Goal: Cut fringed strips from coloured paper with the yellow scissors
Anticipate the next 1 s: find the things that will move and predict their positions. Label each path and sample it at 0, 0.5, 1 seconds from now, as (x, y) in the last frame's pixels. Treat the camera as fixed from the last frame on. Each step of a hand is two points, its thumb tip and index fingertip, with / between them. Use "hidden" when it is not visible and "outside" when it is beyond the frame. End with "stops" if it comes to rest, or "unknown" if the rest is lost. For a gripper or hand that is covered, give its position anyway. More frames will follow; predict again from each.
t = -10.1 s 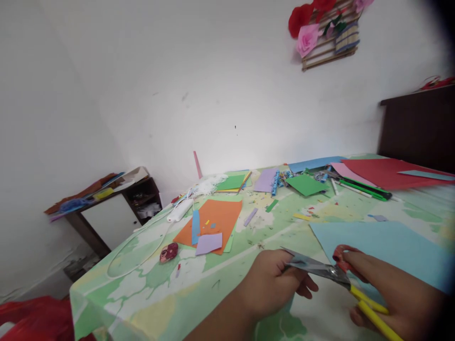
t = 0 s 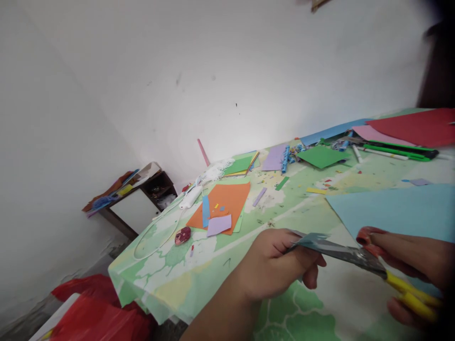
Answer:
yellow-handled scissors: (375, 266) (381, 267) (367, 254)
light blue paper strip: (308, 242) (312, 245) (301, 259)
left hand: (333, 251)/(323, 274) (336, 260)/(321, 277) (323, 242)/(318, 252)
right hand: (370, 289)/(350, 248) (374, 287)/(358, 257) (369, 281)/(351, 244)

